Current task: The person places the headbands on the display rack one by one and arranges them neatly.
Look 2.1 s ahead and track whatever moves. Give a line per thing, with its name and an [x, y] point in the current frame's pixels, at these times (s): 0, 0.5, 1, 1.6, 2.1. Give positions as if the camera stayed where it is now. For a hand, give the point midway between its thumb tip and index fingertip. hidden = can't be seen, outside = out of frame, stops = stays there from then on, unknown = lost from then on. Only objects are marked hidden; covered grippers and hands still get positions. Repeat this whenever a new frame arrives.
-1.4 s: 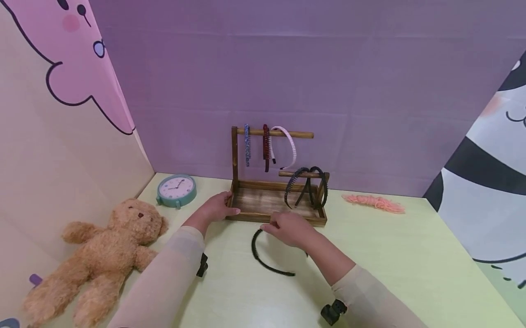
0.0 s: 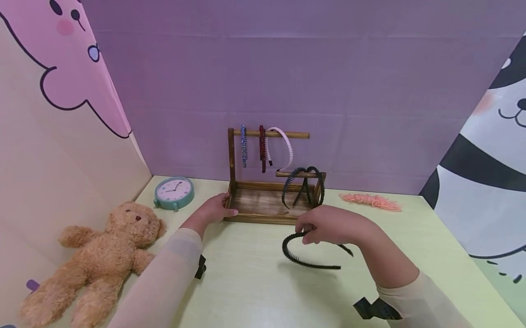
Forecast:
black toothed headband: [289, 239] [307, 220] [331, 164] [336, 111] [306, 118]
right hand: [309, 237] [334, 216] [358, 180] [347, 138] [315, 141]

